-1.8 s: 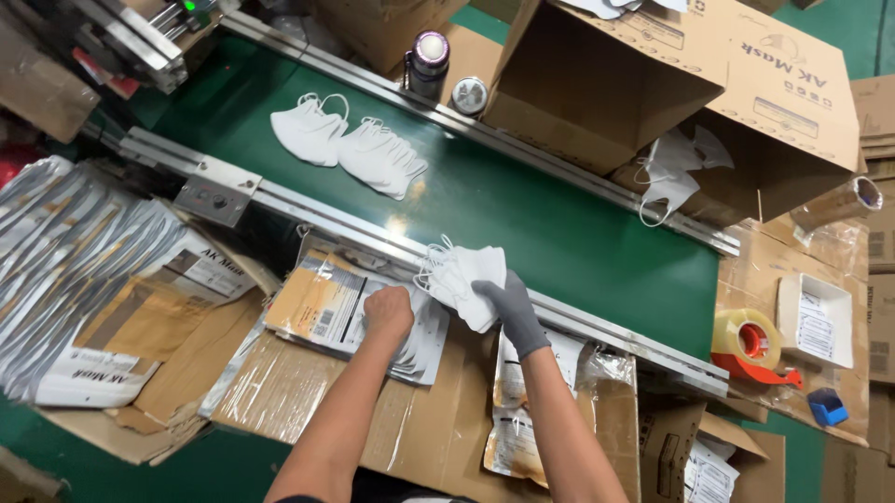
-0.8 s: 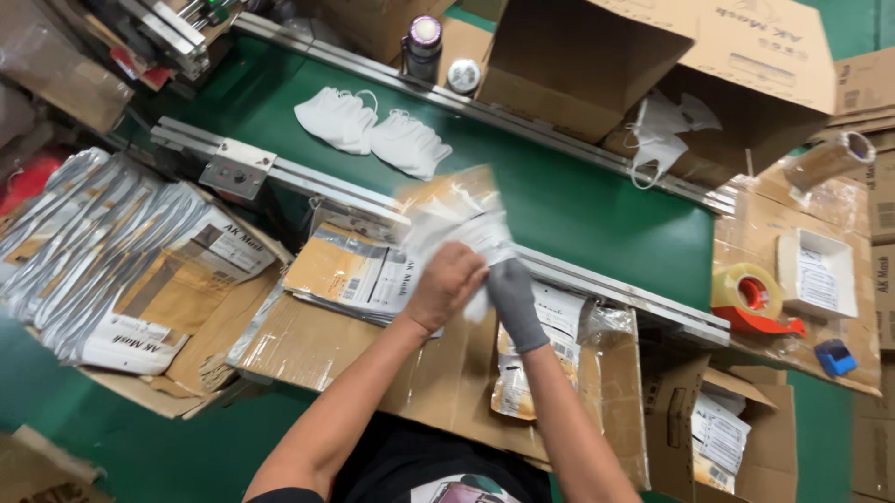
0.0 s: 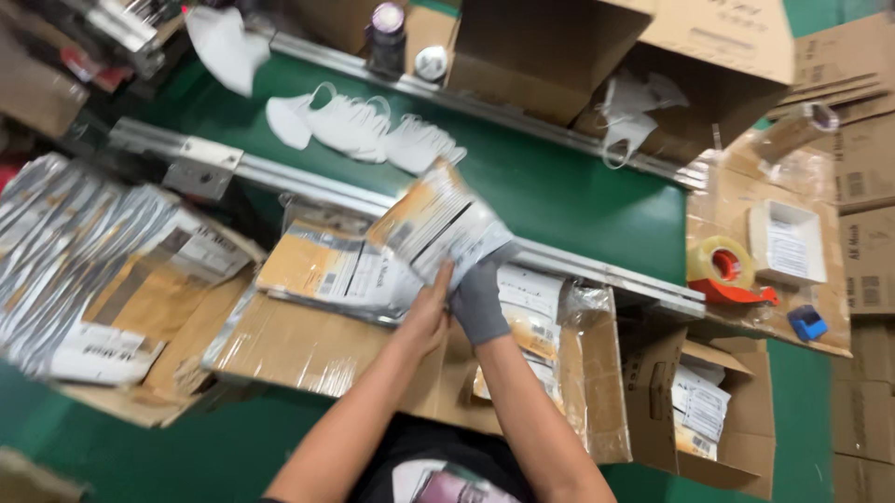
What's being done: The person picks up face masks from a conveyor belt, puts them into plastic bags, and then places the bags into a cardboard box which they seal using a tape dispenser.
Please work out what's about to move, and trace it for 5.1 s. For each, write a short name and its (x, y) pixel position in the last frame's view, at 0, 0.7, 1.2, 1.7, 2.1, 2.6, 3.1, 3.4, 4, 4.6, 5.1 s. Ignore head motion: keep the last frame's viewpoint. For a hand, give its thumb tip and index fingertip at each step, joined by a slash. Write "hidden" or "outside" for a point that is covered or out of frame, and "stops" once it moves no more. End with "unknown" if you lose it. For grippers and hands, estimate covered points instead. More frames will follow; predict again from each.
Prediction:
white and orange plastic mask bag: (439, 228) (412, 294) (410, 271) (517, 353) (525, 348) stops
stack of white face masks: (422, 145) (422, 145) (422, 145) (422, 145) (422, 145) (488, 137) (488, 132) (430, 125) (458, 150) (449, 111) (397, 143)
left hand: (446, 262)/(471, 277) (418, 253)/(412, 258) (401, 213)/(398, 225) (412, 266)/(415, 264) (395, 246)/(395, 244) (448, 159)/(429, 156) (416, 164)/(401, 130) (435, 184)/(436, 178) (422, 185)/(396, 156) (396, 156)/(385, 152) (400, 163)/(388, 148)
right hand: (495, 239)/(463, 225) (443, 286)/(454, 290) (467, 356)/(473, 366) (543, 345)/(576, 327) (500, 244)/(500, 244) (494, 159)/(502, 163) (502, 162)/(504, 156) (442, 154)/(442, 149) (474, 180)/(482, 168) (465, 137)/(466, 134) (423, 175)/(433, 140)

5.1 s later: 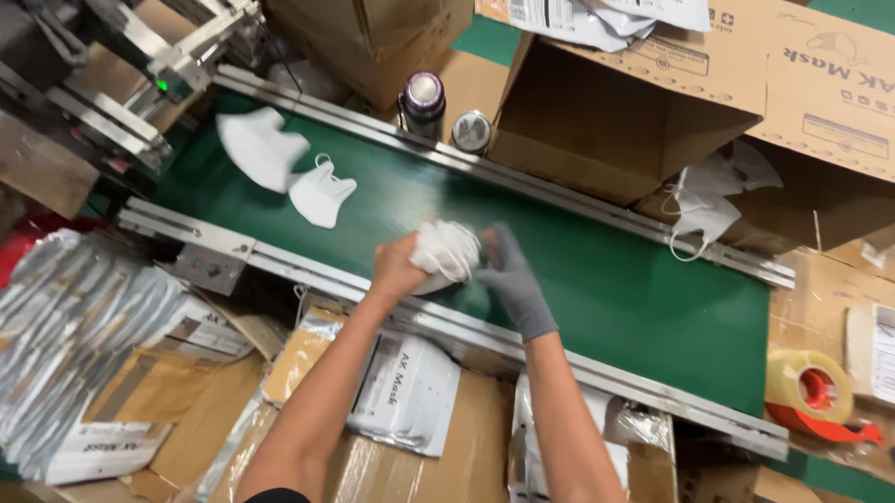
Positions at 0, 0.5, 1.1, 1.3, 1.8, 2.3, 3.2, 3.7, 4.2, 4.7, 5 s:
stack of white face masks: (442, 254) (460, 313) (424, 422) (443, 449) (424, 497) outside hidden hidden hidden hidden hidden
white and orange plastic mask bag: (357, 380) (357, 380) (335, 375) (336, 355) (368, 404) (442, 390) (453, 364) (428, 484) outside (616, 472) (550, 449)
pile of filled mask bags: (559, 440) (559, 440) (559, 440) (559, 440) (559, 440) (559, 440) (559, 440) (559, 440) (559, 440) (559, 440) (527, 464)
left hand: (444, 260)/(433, 237) (472, 292)/(462, 259) (396, 360)/(395, 361) (377, 353)/(379, 353) (426, 388)/(424, 384) (450, 407)/(432, 368) (448, 423)/(477, 398) (416, 409)/(419, 397) (491, 431)/(477, 425) (519, 400)/(508, 377) outside/(559, 444)
right hand: (470, 276)/(486, 231) (470, 283)/(480, 249) (462, 353)/(468, 328) (489, 358)/(492, 335) (458, 372)/(474, 359) (492, 413)/(501, 381) (464, 389)/(470, 364) (501, 449)/(508, 437) (495, 466)/(492, 451) (638, 494)/(645, 456) (586, 469)/(605, 446)

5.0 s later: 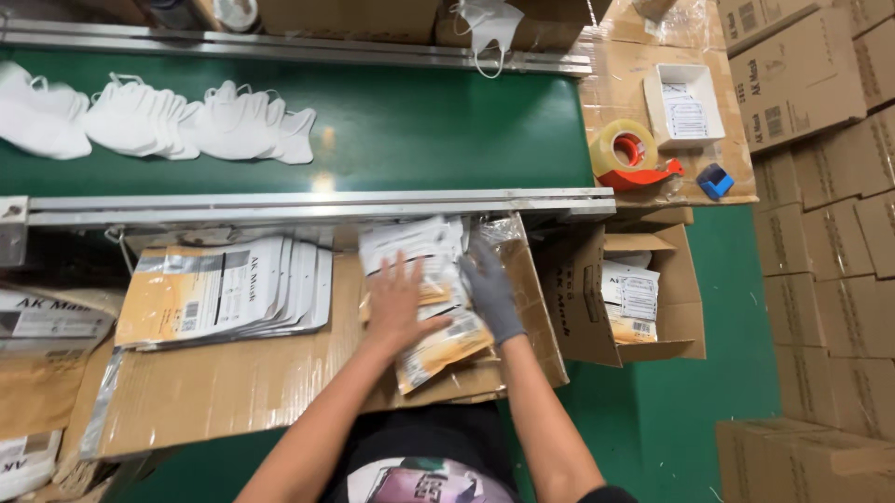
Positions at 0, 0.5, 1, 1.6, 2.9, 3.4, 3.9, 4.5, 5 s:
white and orange plastic mask bag: (413, 263) (477, 263) (487, 275) hidden hidden hidden hidden hidden hidden
pile of filled mask bags: (431, 307) (492, 294) (520, 283) stops
stack of white face masks: (255, 126) (255, 126) (255, 126) (249, 123) (242, 116) (347, 175) (326, 152) (195, 84) (217, 136)
left hand: (451, 327)/(423, 259) (497, 327)/(465, 259) (474, 324)/(446, 261) (190, 140)/(177, 130) (240, 146)/(213, 138) (325, 212)/(291, 175) (300, 172)/(273, 168) (246, 130)/(242, 122) (241, 160)/(226, 141)
right hand: (450, 267)/(465, 247) (497, 252)/(502, 238) (449, 209)/(453, 190) (289, 120)/(327, 126) (290, 132)/(289, 117) (377, 181)/(383, 161) (368, 169)/(374, 153) (257, 120)/(256, 100) (253, 186)/(250, 157)

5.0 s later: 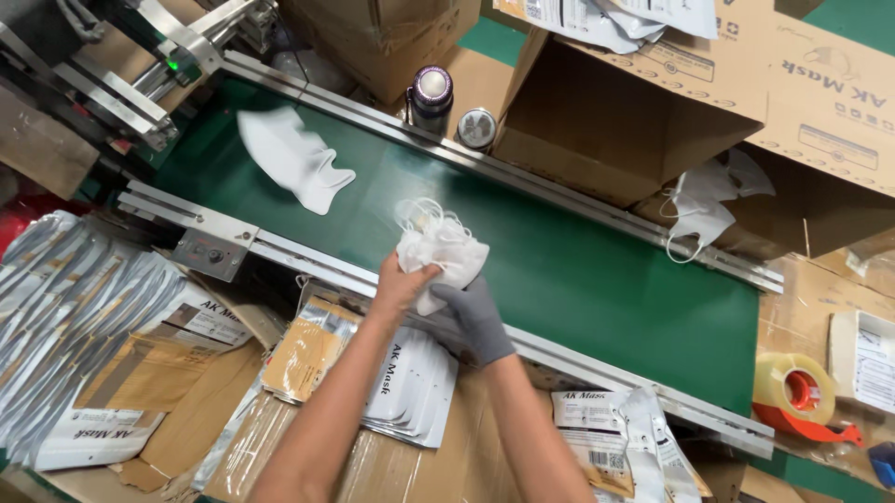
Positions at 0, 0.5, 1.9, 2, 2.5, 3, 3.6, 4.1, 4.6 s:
pile of filled mask bags: (622, 444) (622, 444) (622, 444) (622, 444) (622, 444) (622, 444) (622, 444) outside outside
stack of white face masks: (441, 251) (532, 243) (455, 470) (491, 440) hidden hidden hidden hidden hidden
white and orange plastic mask bag: (350, 366) (350, 366) (405, 421) (499, 364) (469, 370) (469, 476) (506, 493) outside hidden
left hand: (439, 265)/(429, 238) (411, 337)/(402, 330) (484, 428)/(475, 423) (475, 433)/(456, 423) (461, 409)/(490, 396) (491, 441)/(491, 423) (516, 415)/(505, 411) outside outside
right hand: (437, 289)/(442, 257) (553, 255)/(546, 232) (468, 406)/(476, 379) (508, 402)/(511, 377) (475, 414)/(478, 382) (492, 440)/(489, 425) (526, 477)/(522, 465) (628, 473)/(640, 463) outside

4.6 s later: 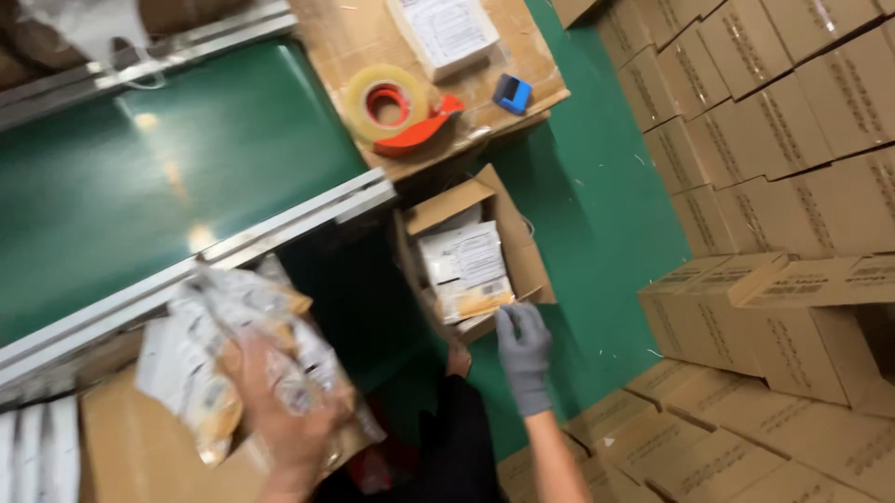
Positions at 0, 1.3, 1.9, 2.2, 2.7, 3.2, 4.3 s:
pile of filled mask bags: (252, 363) (290, 281) stops
small AK Mask cardboard box: (468, 258) (443, 222) (471, 211) (473, 202) (504, 229) (478, 219) (507, 163)
red tape dispenser with clear tape: (392, 112) (392, 112) (392, 112) (392, 112) (392, 112) (471, 196) (526, 170)
left hand: (353, 376)/(286, 337) (438, 216)/(412, 196) (501, 201)/(483, 173) (495, 193)/(481, 170) (428, 174)/(413, 136) (462, 199)/(457, 211) (531, 175)/(510, 188)
right hand: (493, 313)/(499, 310) (460, 233)/(458, 212) (512, 204)/(493, 206) (529, 137)/(525, 134) (515, 224)/(516, 200) (491, 214)/(492, 195) (525, 159)/(525, 163)

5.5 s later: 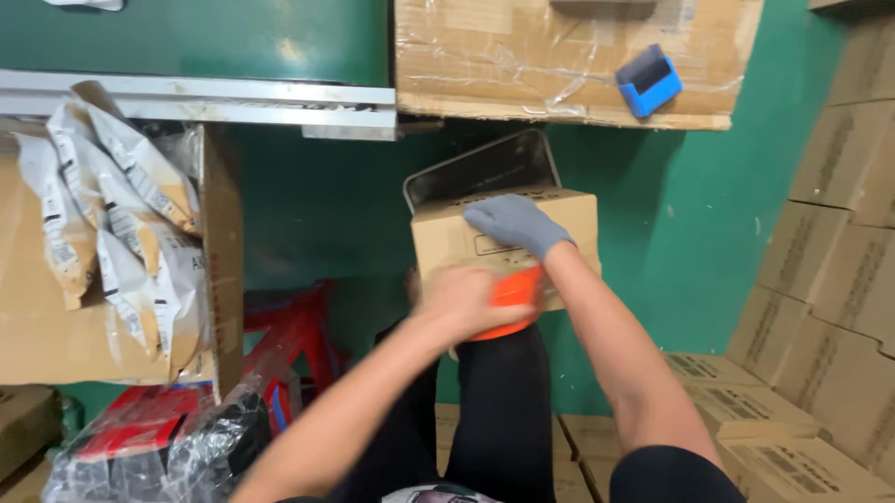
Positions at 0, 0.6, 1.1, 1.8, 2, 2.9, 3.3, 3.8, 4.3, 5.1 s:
small AK Mask cardboard box: (506, 254) (492, 229) (509, 248) (491, 284) (491, 284) (635, 269) (775, 137) (759, 18) hidden hidden
red tape dispenser with clear tape: (501, 300) (375, 264) (375, 297) (432, 216) (456, 87) (428, 70) stops
small blue and black stamp: (647, 81) (647, 81) (647, 81) (552, 235) (577, 198) (568, 99) stops
left hand: (520, 314)/(483, 295) (388, 271)/(372, 263) (412, 274)/(396, 277) (445, 265)/(414, 228) (495, 159)/(466, 110) (563, 270)/(549, 235) (749, 126)/(758, 60) (716, 245)/(730, 206) (259, 283)/(260, 257) outside
right hand: (469, 219)/(471, 216) (446, 212)/(455, 190) (469, 225)/(475, 202) (536, 240)/(564, 230) (560, 197)/(587, 191) (676, 299)/(650, 300) (695, 217)/(684, 217) (618, 198)/(612, 197) outside outside

